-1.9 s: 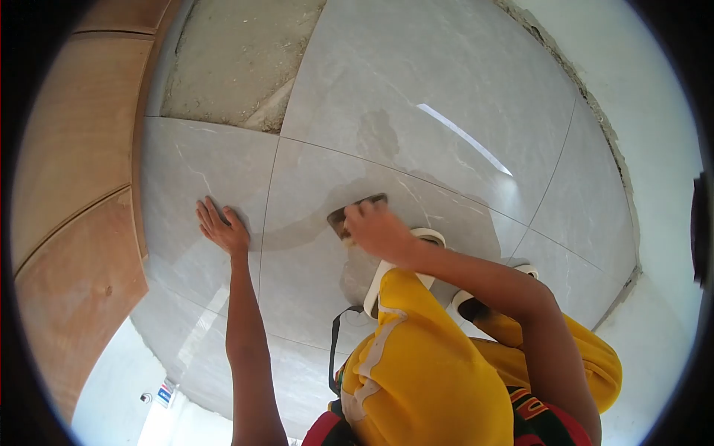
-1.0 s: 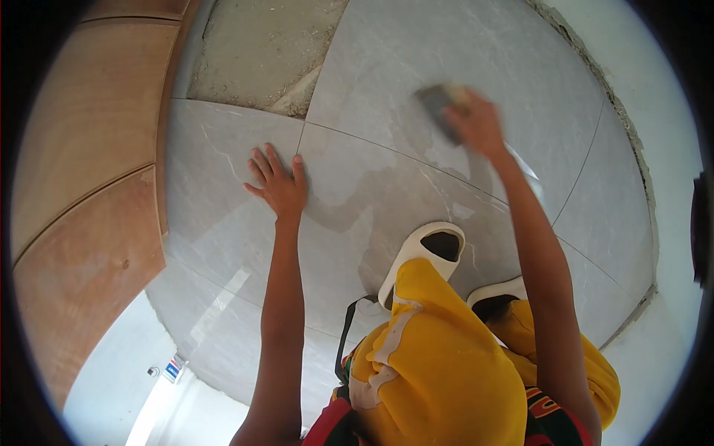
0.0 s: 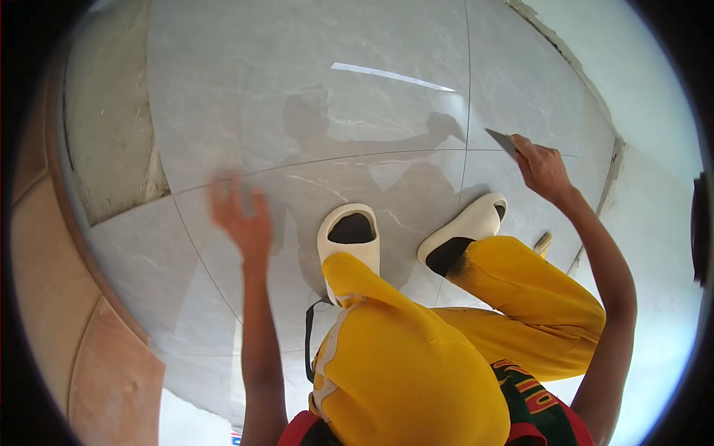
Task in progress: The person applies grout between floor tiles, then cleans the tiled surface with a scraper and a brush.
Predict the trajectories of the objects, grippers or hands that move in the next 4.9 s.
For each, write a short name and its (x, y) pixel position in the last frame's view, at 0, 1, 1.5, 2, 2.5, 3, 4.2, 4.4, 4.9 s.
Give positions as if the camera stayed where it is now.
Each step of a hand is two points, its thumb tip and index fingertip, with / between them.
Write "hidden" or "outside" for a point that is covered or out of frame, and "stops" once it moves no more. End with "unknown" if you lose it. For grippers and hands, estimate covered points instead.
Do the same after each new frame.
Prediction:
metal scraper with wooden handle: (504, 143) (443, 21) (474, 32) (507, 39) (439, 40) (219, 397) (227, 361) (234, 355) (244, 345)
wide brush with yellow handle: (543, 244) (543, 244) (543, 244) (555, 238) (596, 151) (513, 36) (393, 137) (241, 168) (554, 142)
left hand: (256, 193)/(235, 178) (452, 30)/(439, 16) (483, 37)/(474, 20) (513, 44)/(506, 29) (458, 38)/(425, 13) (228, 402)/(200, 399) (238, 370)/(211, 355) (244, 362)/(220, 343) (255, 352)/(232, 330)
right hand: (516, 156)/(512, 139) (536, 255)/(539, 255) (541, 248)/(528, 255) (558, 232)/(550, 232) (589, 142)/(587, 149) (512, 44)/(505, 44) (398, 145)/(406, 125) (277, 181)/(269, 155) (534, 138)/(539, 137)

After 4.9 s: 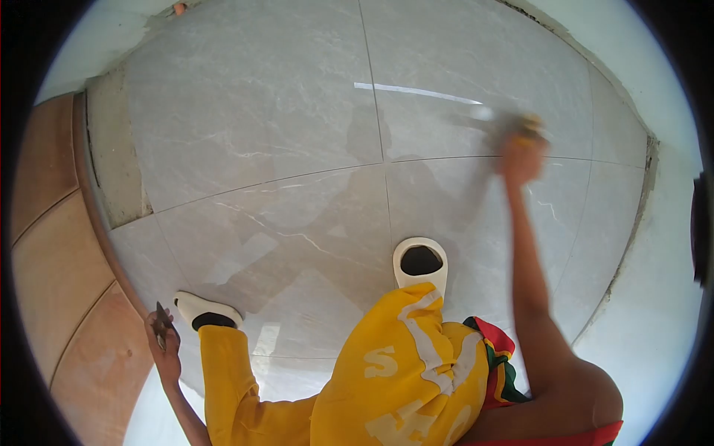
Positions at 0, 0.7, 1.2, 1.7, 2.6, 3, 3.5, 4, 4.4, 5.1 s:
metal scraper with wooden handle: (162, 323) (157, 278) (285, 227) (481, 213) (515, 98) (534, 138) (529, 220) (482, 280) (523, 262) (550, 261)
wide brush with yellow handle: (528, 130) (606, 217) (541, 201) (582, 261) (577, 234) (498, 236) (514, 319) stops
left hand: (167, 331)/(157, 311) (161, 290)/(157, 263) (299, 231)/(290, 213) (478, 205)/(464, 200) (530, 90)/(516, 83) (549, 129)/(539, 116) (544, 188)/(547, 210) (555, 172)/(542, 157) outside (304, 99)/(336, 79)
right hand: (501, 131)/(510, 129) (589, 203)/(590, 211) (529, 203)/(530, 204) (582, 258)/(578, 261) (565, 233)/(568, 235) (518, 233)/(524, 228) (520, 318)/(525, 316) (482, 293)/(492, 283) (519, 280)/(526, 276) (546, 272)/(556, 269)

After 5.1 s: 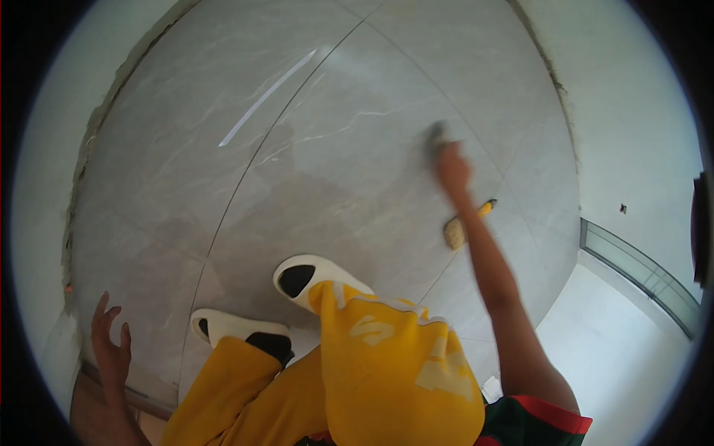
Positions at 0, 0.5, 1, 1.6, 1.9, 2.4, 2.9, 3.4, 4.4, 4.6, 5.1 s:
metal scraper with wooden handle: (438, 143) (259, 180) (368, 148) (349, 167) (368, 119) (358, 98) (259, 183) (241, 94) (123, 164) (169, 72) (254, 46)
wide brush with yellow handle: (466, 225) (466, 225) (466, 225) (466, 225) (466, 225) (466, 225) (466, 225) (466, 225) (434, 49) (445, 123) (447, 137)
left hand: (123, 330)/(117, 311) (145, 326)/(141, 310) (140, 332)/(135, 317) (139, 333)/(135, 318) (138, 339)/(133, 325) (150, 355)/(144, 351) (263, 201)/(257, 189) (243, 89)/(223, 93) (126, 151)/(119, 156) (179, 64)/(166, 66) (249, 35)/(234, 28)
right hand: (444, 157)/(452, 143) (287, 182)/(292, 173) (375, 176)/(377, 171) (374, 164)/(375, 160) (389, 122)/(391, 119) (385, 96)/(388, 93) (301, 248)/(290, 201) (463, 218)/(462, 225) (424, 48)/(434, 52) (436, 120)/(440, 128) (447, 135)/(445, 140)

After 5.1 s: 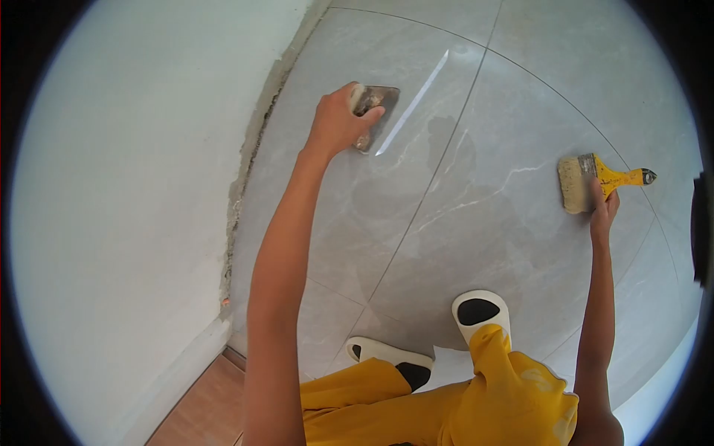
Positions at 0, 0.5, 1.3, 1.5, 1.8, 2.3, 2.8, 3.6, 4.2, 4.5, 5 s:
metal scraper with wooden handle: (374, 113) (344, 69) (458, 102) (450, 127) (346, 162) (416, 137) (420, 193) (305, 285) (384, 196) (359, 223) (246, 294)
wide brush with yellow handle: (597, 182) (594, 182) (592, 180) (592, 180) (456, 272) (607, 53) (604, 179) (573, 36) (620, 248) (574, 256) (463, 250)
left hand: (363, 104)/(343, 96) (376, 67)/(352, 70) (455, 96)/(437, 81) (457, 127)/(437, 116) (350, 155)/(336, 156) (414, 125)/(398, 114) (415, 202)/(406, 188) (298, 281)/(287, 279) (390, 197)/(368, 193) (365, 219)/(344, 217) (243, 294)/(218, 284)
right hand: (597, 181)/(595, 183) (594, 180)/(600, 177) (589, 184)/(601, 175) (592, 181)/(600, 176) (454, 280)/(458, 267) (595, 58)/(606, 60) (590, 180)/(596, 175) (569, 37)/(566, 9) (626, 250)/(630, 216) (587, 286)/(581, 238) (470, 260)/(480, 249)

